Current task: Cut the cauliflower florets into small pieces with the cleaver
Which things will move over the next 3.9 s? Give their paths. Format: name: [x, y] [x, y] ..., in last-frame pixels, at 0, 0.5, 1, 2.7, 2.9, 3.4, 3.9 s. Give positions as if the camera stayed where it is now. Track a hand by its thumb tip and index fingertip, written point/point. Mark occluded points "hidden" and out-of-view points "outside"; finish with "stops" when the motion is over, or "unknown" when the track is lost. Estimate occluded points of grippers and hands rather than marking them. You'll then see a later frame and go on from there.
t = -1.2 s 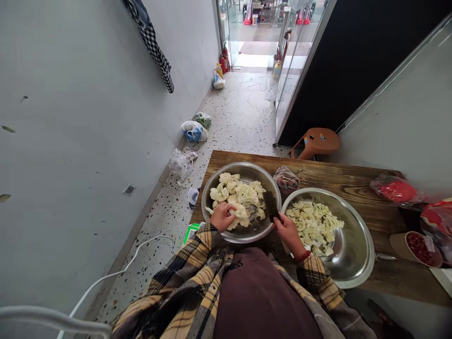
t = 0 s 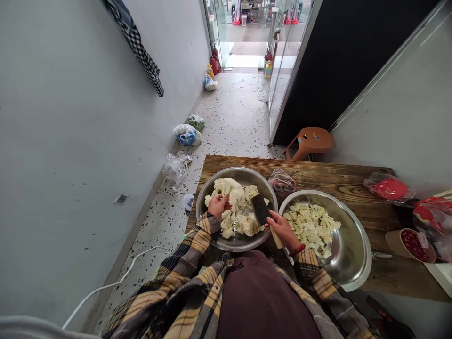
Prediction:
large cauliflower chunk: [230, 189] [243, 201] [267, 215] [260, 215] [265, 216] [280, 220] [270, 210]
left hand: [229, 194]/[227, 199] [246, 204]/[238, 204] [259, 216]/[257, 218] [255, 215]/[246, 208] [256, 213]/[248, 203] [262, 215]/[256, 203] [255, 218]/[251, 213]
right hand: [266, 218]/[264, 210] [253, 225]/[250, 218] [263, 216]/[254, 218] [256, 216]/[259, 212] [258, 217]/[260, 211] [271, 209]/[258, 215] [263, 216]/[264, 213]

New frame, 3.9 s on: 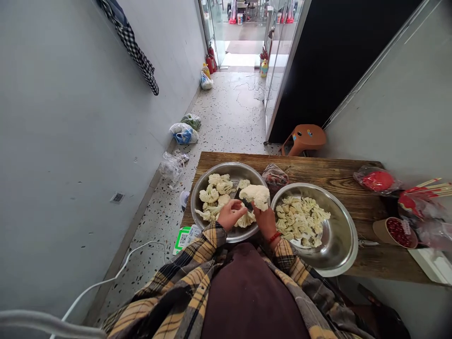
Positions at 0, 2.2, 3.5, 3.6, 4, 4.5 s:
left hand: [246, 208]/[243, 204] [244, 202]/[239, 194] [245, 203]/[243, 191] [245, 201]/[241, 189] [246, 202]/[237, 198] [249, 198]/[241, 191]
right hand: [254, 207]/[255, 204] [252, 205]/[246, 207] [251, 202]/[250, 206] [252, 201]/[251, 207] [253, 202]/[258, 195] [250, 204]/[257, 194]

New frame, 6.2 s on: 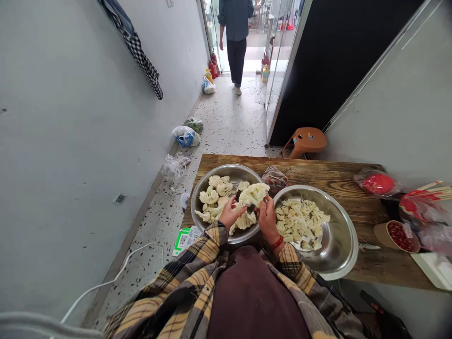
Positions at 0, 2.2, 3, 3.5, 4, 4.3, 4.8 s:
large cauliflower chunk: [254, 194] [246, 197] [250, 196] [260, 195] [250, 197] [246, 197] [252, 199]
right hand: [263, 204]/[263, 195] [249, 205]/[247, 211] [250, 208]/[251, 211] [259, 200]/[253, 208] unknown

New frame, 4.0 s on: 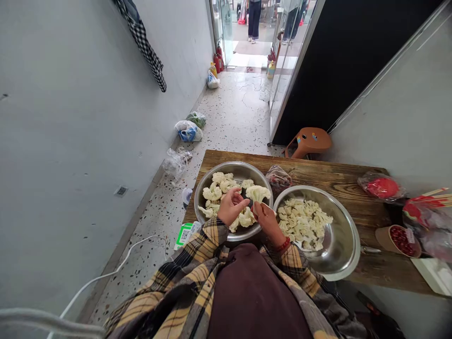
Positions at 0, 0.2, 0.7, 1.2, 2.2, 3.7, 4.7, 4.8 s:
large cauliflower chunk: [258, 195] [252, 195] [260, 197] [267, 193] [255, 195] [260, 191] stops
left hand: [247, 200]/[242, 190] [252, 198]/[246, 188] [249, 200]/[244, 188] [247, 201]/[246, 198] [256, 202]/[254, 197] [258, 198]/[254, 195] [257, 197]/[253, 188] [256, 197]/[251, 188]

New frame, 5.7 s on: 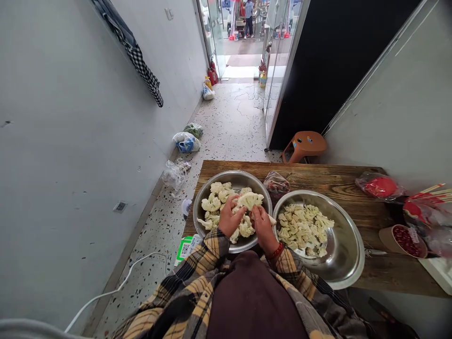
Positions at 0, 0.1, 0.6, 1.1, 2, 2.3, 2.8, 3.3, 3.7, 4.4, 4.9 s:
cleaver with wooden handle: hidden hidden [255, 215] [248, 206] [253, 209] [274, 196] [255, 214] [257, 207] [264, 211] [243, 215] [259, 197]
small cauliflower floret: hidden hidden [240, 215] [214, 211] [215, 210] [223, 210] [234, 212] [241, 219] [225, 206] [231, 213] [230, 214]
left hand: [246, 209]/[241, 196] [244, 209]/[240, 197] [240, 220]/[238, 207] [222, 212]/[219, 208] [219, 211]/[217, 207] [229, 211]/[225, 208] [240, 216]/[237, 212] [245, 225]/[246, 219] [231, 206]/[228, 204] [239, 214]/[234, 214] [236, 213]/[232, 213]
right hand: [253, 207]/[251, 212] [250, 208]/[249, 212] [246, 206]/[246, 213] [246, 202]/[246, 208] [263, 216]/[260, 211] [273, 212]/[276, 206] [250, 220]/[247, 223] [249, 209]/[247, 215] [253, 215]/[250, 216] [241, 220]/[235, 216] [249, 200]/[246, 203]

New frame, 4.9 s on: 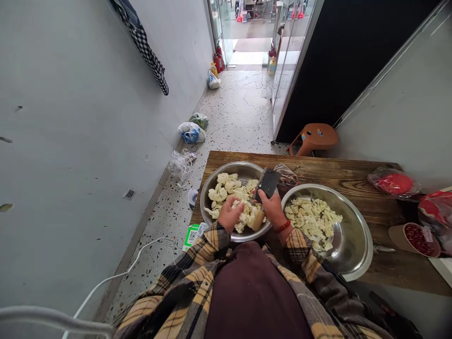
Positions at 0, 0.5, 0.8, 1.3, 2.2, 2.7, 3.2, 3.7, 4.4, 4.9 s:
cleaver with wooden handle: [267, 188] [265, 204] [263, 201] [263, 203] [263, 222] [270, 206] [276, 196] [265, 198] [263, 206] [256, 208]
small cauliflower floret: [237, 204] [235, 200] [239, 204] [243, 210] [271, 192] [346, 244] hidden hidden hidden hidden
small cauliflower floret: hidden hidden hidden hidden hidden hidden [241, 202] [231, 194] [240, 202] [241, 203]
left hand: [243, 203]/[239, 203] [238, 192]/[233, 193] [246, 202]/[243, 200] [255, 214]/[251, 212] [283, 199]/[278, 187] [242, 175]/[240, 173] [245, 209]/[242, 201] [236, 192]/[235, 197] [247, 202]/[247, 197] [249, 206]/[249, 205]
right hand: [257, 191]/[253, 193] [258, 206]/[254, 206] [257, 206]/[255, 210] [258, 208]/[256, 211] [258, 205]/[254, 205] [265, 204]/[260, 205] [271, 195]/[266, 196] [261, 200]/[257, 200] [261, 206]/[256, 204] [264, 213]/[258, 207]

